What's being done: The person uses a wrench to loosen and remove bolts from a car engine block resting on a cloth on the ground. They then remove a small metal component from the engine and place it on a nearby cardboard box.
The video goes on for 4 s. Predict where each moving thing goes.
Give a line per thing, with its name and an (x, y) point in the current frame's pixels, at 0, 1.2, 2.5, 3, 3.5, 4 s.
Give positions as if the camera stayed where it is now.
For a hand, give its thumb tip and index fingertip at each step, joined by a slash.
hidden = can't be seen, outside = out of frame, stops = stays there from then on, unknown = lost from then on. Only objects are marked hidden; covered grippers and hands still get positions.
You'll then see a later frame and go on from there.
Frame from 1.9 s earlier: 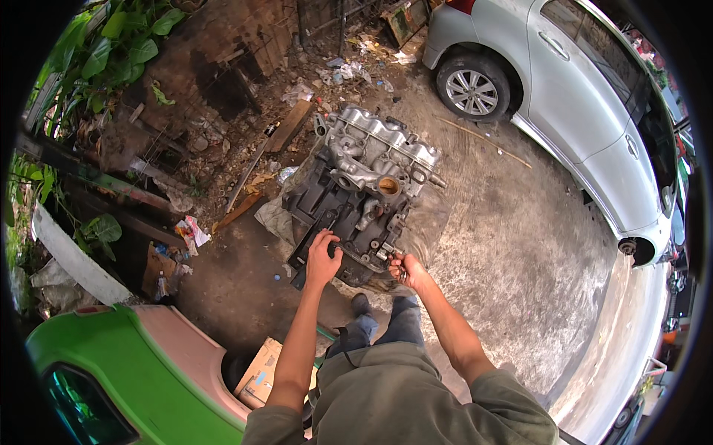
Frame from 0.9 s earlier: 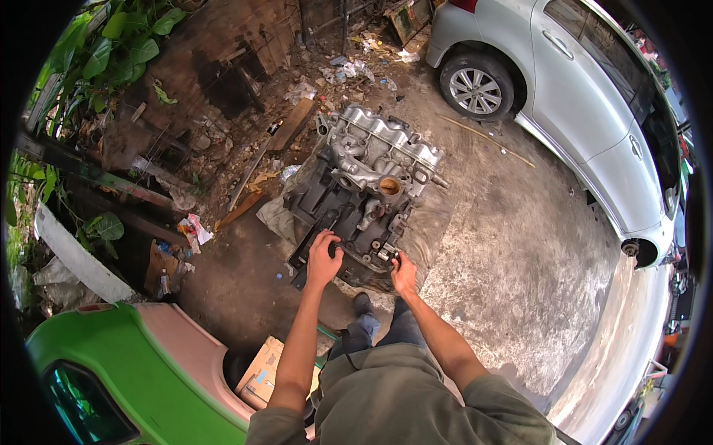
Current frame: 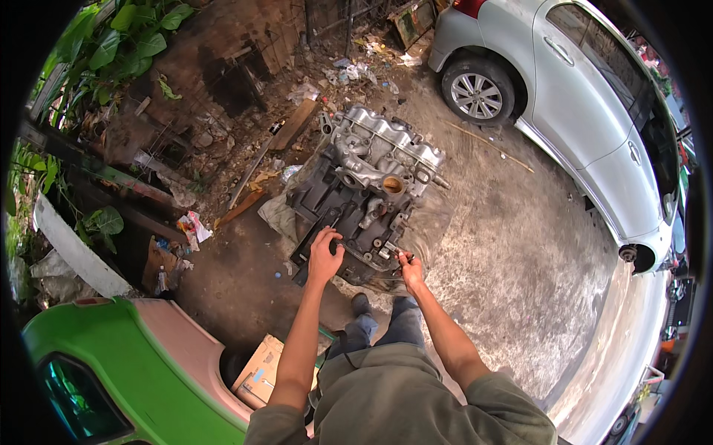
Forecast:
metal wrench: (407, 258) (394, 329) (313, 371) (322, 358) (323, 358) (345, 360)
dark bolt: (396, 253) (379, 340) (286, 385) (303, 365) (302, 370) (302, 373)
left hand: (339, 246)/(339, 238) (378, 349)/(374, 342) (288, 391)/(287, 390) (301, 369)/(300, 368) (303, 369)/(299, 368) (308, 365)/(306, 363)
right hand: (400, 252)/(396, 256) (382, 330)/(384, 337) (302, 368)/(306, 373) (313, 353)/(317, 359) (313, 352)/(317, 359) (333, 356)/(337, 360)

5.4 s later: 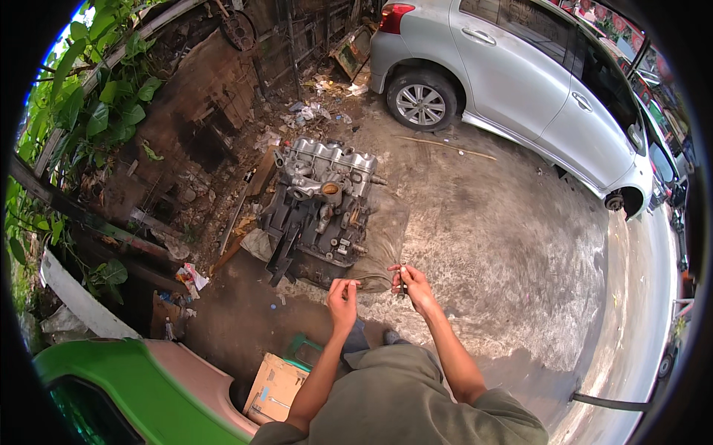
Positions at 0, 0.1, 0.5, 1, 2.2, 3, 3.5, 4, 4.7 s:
metal wrench: (401, 284) (396, 279) (374, 269) (373, 256) (365, 254) (363, 251) (362, 254) (364, 254) (368, 246)
dark bolt: (353, 283) (347, 269) (334, 251) (344, 244) hidden hidden hidden hidden hidden
left hand: (353, 281)/(357, 283) (348, 269)/(351, 270) (335, 250)/(338, 254) (343, 241)/(346, 246) (343, 233)/(349, 244) (339, 233)/(347, 244) (337, 229)/(342, 237) stops
right hand: (401, 268)/(389, 269) (396, 263)/(384, 264) (371, 268)/(367, 265) (372, 257)/(372, 253) (366, 248)/(363, 251) (362, 244)/(361, 248) (361, 247)/(356, 260) (361, 252)/(357, 260) (368, 240)/(363, 244)

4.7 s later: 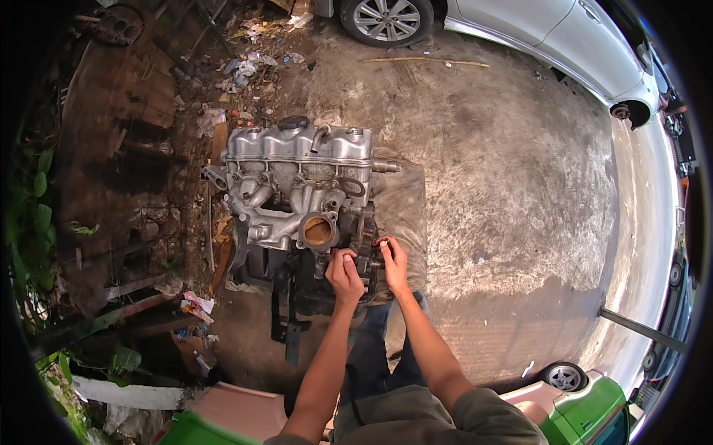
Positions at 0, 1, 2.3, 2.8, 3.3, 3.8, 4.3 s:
metal wrench: (385, 246) hidden (388, 232) (387, 228) (386, 229) (391, 230) (386, 245)
right hand: (384, 240)/(377, 243) (392, 245)/(380, 255) (387, 227)/(384, 231) (387, 225)/(383, 228) (388, 223)/(382, 230) (391, 226)/(387, 228) (381, 242)/(383, 240)

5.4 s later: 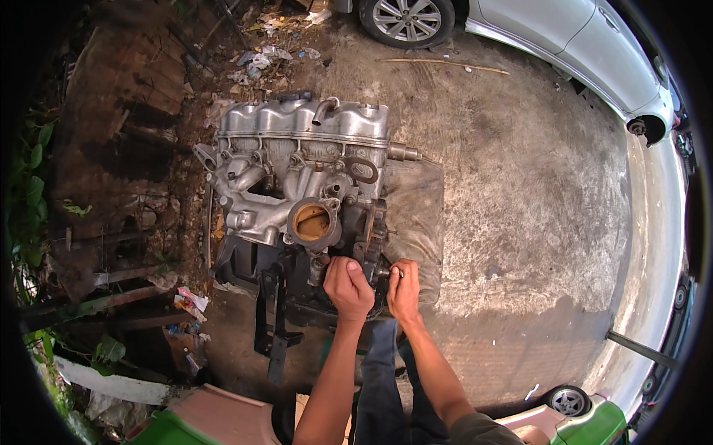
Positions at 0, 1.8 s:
metal wrench: (399, 273) (403, 230)
right hand: (394, 269)/(395, 264) (395, 228)/(397, 232)

